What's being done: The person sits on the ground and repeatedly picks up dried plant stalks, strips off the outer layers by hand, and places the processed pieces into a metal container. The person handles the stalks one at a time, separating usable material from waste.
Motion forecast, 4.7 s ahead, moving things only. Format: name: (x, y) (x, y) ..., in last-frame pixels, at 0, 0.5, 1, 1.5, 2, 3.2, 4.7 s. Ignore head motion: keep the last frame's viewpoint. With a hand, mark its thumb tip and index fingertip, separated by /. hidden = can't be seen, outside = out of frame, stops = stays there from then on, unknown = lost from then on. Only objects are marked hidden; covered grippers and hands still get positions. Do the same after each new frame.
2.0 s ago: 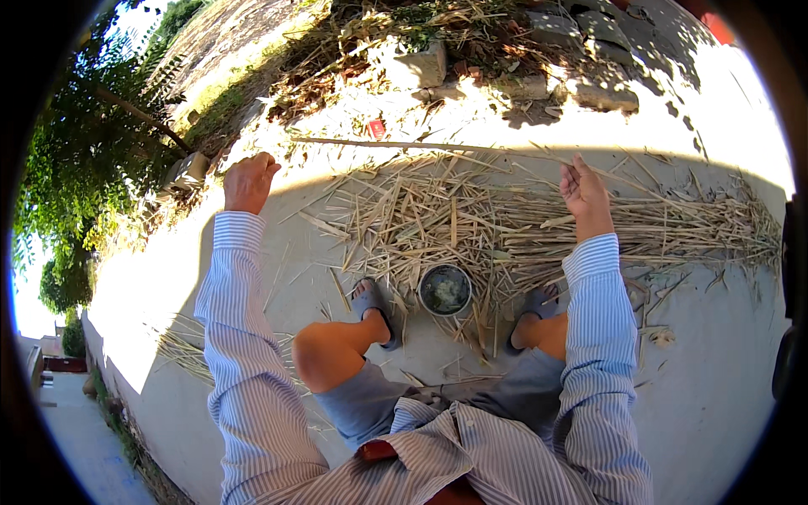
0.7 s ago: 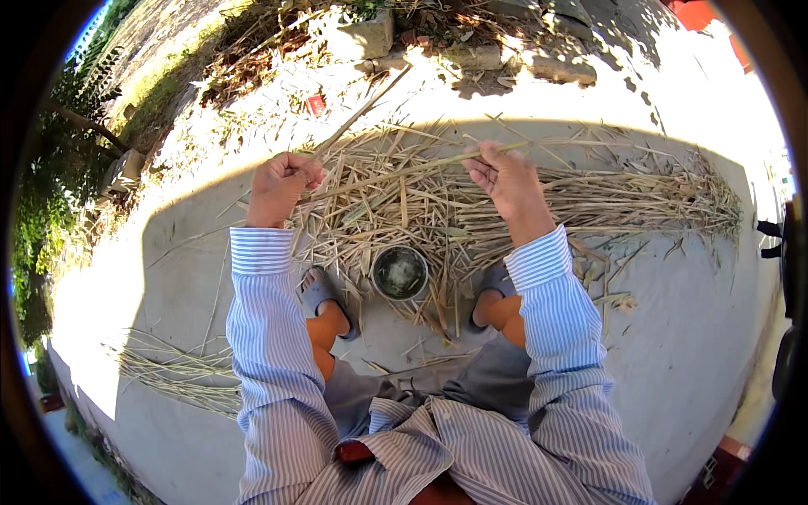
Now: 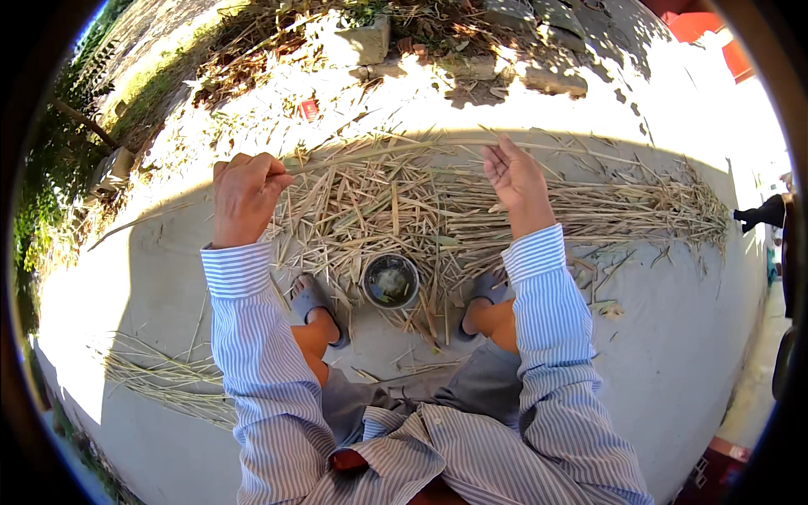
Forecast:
long reed stalk with green leafy tip: (417, 145) (429, 149) (417, 156) (409, 139) (440, 143) (418, 158) (423, 162)
left hand: (306, 175)/(295, 168) (323, 168)/(312, 160) (341, 170)/(333, 164) (307, 158)/(294, 155) (338, 166)/(325, 151) (370, 172)/(361, 165) (362, 160)/(347, 145)
right hand: (500, 136)/(493, 140) (493, 140)/(484, 144) (475, 145)/(466, 149) (484, 133)/(475, 144) (486, 135)/(474, 143) (447, 143)/(435, 151) (479, 138)/(471, 145)

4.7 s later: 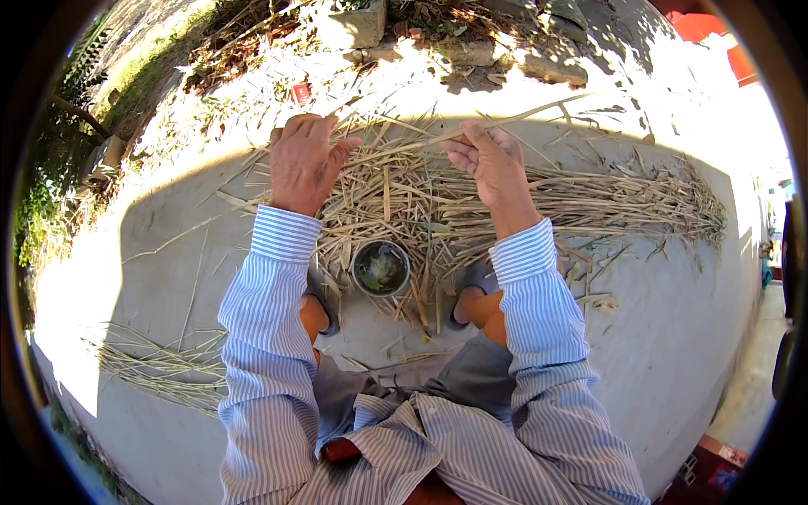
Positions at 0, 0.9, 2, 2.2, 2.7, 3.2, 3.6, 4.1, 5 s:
long reed stalk with green leafy tip: (410, 146) (398, 131) (401, 146) (393, 141) (408, 144) (404, 147) (409, 143) (419, 124) (415, 133)
left hand: (346, 144)/(331, 129) (352, 145)/(344, 138) (305, 139)/(288, 129) (338, 164)/(331, 152) (328, 158)/(323, 163) (318, 152)/(316, 156) (314, 154)/(315, 159) (362, 156)/(357, 154) (390, 149)/(381, 143)
right hand: (470, 121)/(461, 129) (441, 119)/(430, 122) (474, 121)/(467, 130) (475, 118)/(469, 127) (485, 114)/(478, 123) (475, 111)/(468, 106) (480, 112)/(470, 107) (430, 120)/(421, 126) (436, 132)/(423, 138)

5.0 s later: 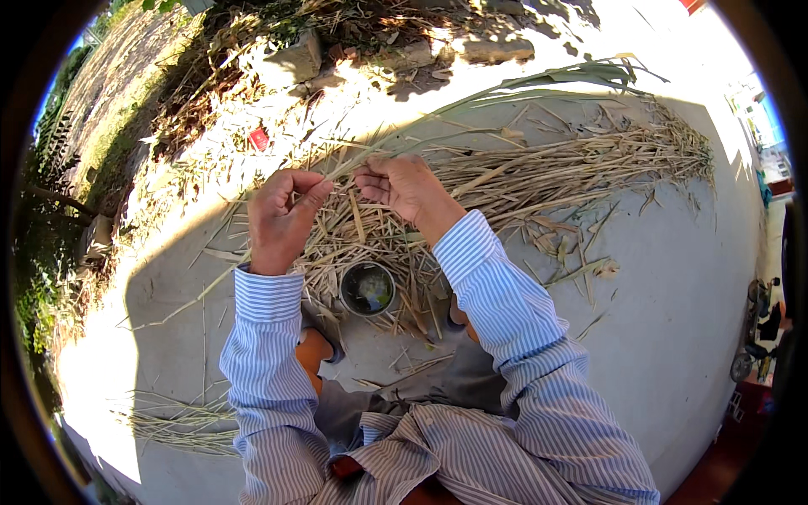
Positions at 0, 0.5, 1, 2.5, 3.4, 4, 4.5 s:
long reed stalk with green leafy tip: (346, 165) (330, 175) (317, 177) (314, 178) (314, 188) (307, 188) (309, 199)
left hand: (323, 189)/(315, 186) (297, 183)/(293, 183) (286, 201)/(272, 192) (272, 187)/(254, 185) (309, 197)/(296, 192) (306, 195)/(298, 186) (301, 199)/(304, 196)
right hand: (369, 157)/(359, 166) (369, 139)/(364, 146) (391, 126)/(389, 138) (376, 136)/(377, 151) (350, 153)/(348, 159) (351, 158)/(345, 164) (335, 184)/(328, 187)

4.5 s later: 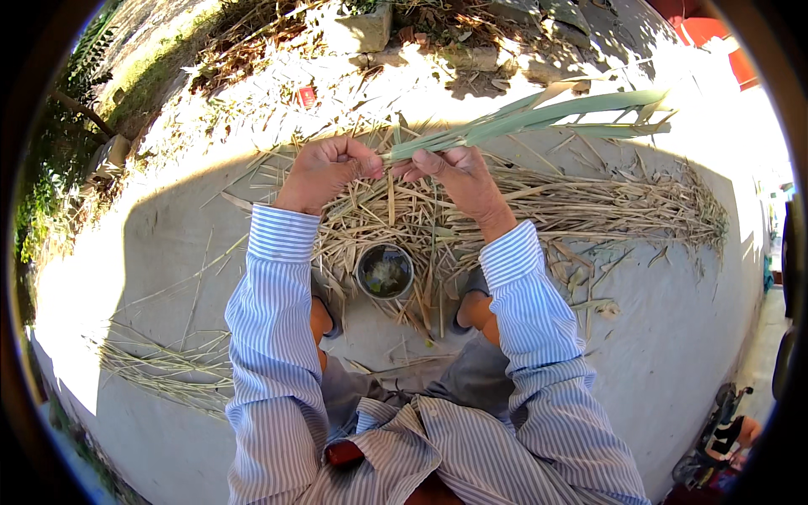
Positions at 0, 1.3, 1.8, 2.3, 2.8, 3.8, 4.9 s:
long reed stalk with green leafy tip: (379, 159) (368, 154) (370, 167) (372, 179) (362, 151) (374, 159) (360, 156)
left hand: (369, 158)/(370, 156) (363, 151)/(352, 144) (342, 151)/(334, 152) (380, 180)/(379, 177) (328, 141)/(331, 146) (391, 165)/(388, 161) (368, 152)/(369, 150)
right hand: (416, 152)/(404, 154) (405, 144)/(398, 154) (433, 134)/(429, 144) (420, 129)/(420, 135) (420, 139)/(418, 145) (426, 133)/(422, 141) (411, 140)/(410, 147)

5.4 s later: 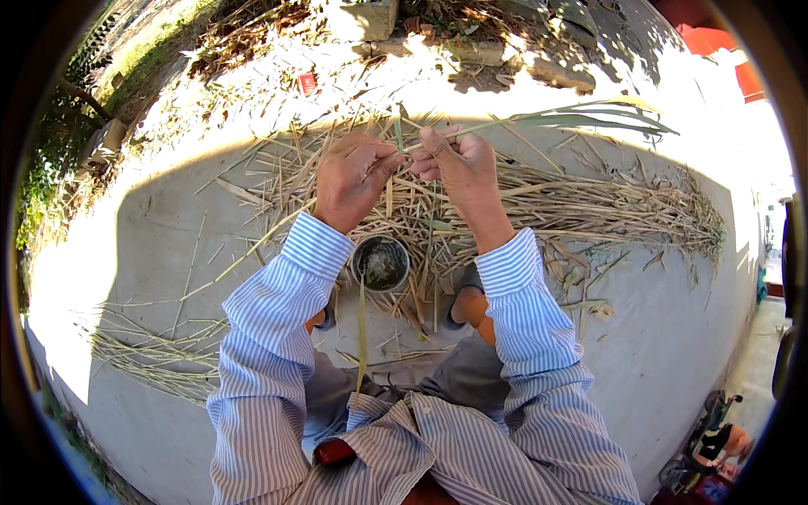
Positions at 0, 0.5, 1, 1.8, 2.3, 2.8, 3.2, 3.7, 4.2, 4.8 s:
long reed stalk with green leafy tip: (379, 159) (369, 173) (370, 157) (348, 178) (213, 238) (168, 287) (162, 339) hidden hidden hidden
long narrow green leaf: (362, 333) (362, 333) (362, 333) (362, 333) (362, 333) (363, 321) (299, 215) hidden hidden hidden
left hand: (398, 157)/(389, 150) (277, 119)/(276, 122) (370, 163)/(369, 166) (359, 183)/(348, 188) (284, 189)/(278, 187) (237, 257)/(227, 254) (178, 363)/(175, 363) (234, 328)/(224, 315) (361, 242)/(366, 209) (375, 223)/(379, 206)
right hand: (428, 129)/(426, 146) (461, 120)/(455, 135) (451, 123)/(449, 125) (420, 147)/(428, 136) (411, 143)/(418, 118) (370, 342)/(369, 339) (331, 224)/(333, 222) (433, 129)/(427, 108) (505, 244)/(510, 250) (537, 234)/(546, 246)

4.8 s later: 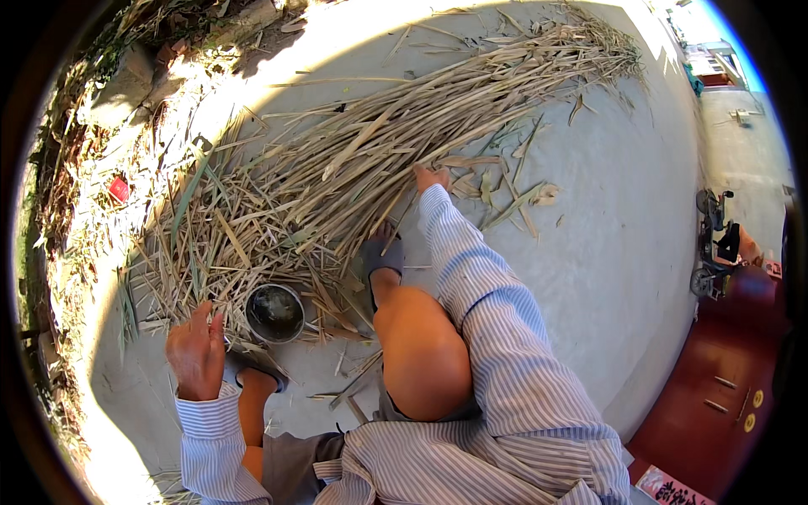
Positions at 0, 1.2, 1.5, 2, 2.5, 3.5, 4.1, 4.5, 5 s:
thick dried reed stalk: (407, 181) (392, 168) (354, 177) (142, 250) (140, 303) (156, 297) (135, 304) (136, 351) (145, 349)
left hand: (216, 321)/(206, 304) (216, 334)/(203, 318) (235, 313)/(198, 292) (133, 321)/(122, 326) (147, 321)/(134, 322) (105, 331)/(104, 327) (142, 314)/(131, 312) (146, 311)/(139, 306) (152, 301)/(156, 295)
right hand: (420, 165)/(440, 170) (409, 153)/(407, 160) (406, 133)/(407, 144) (199, 116)/(208, 123) (139, 254)/(150, 253) (179, 156)/(196, 158) (157, 173)/(177, 172) (123, 243)/(141, 232) (125, 233)/(142, 225)

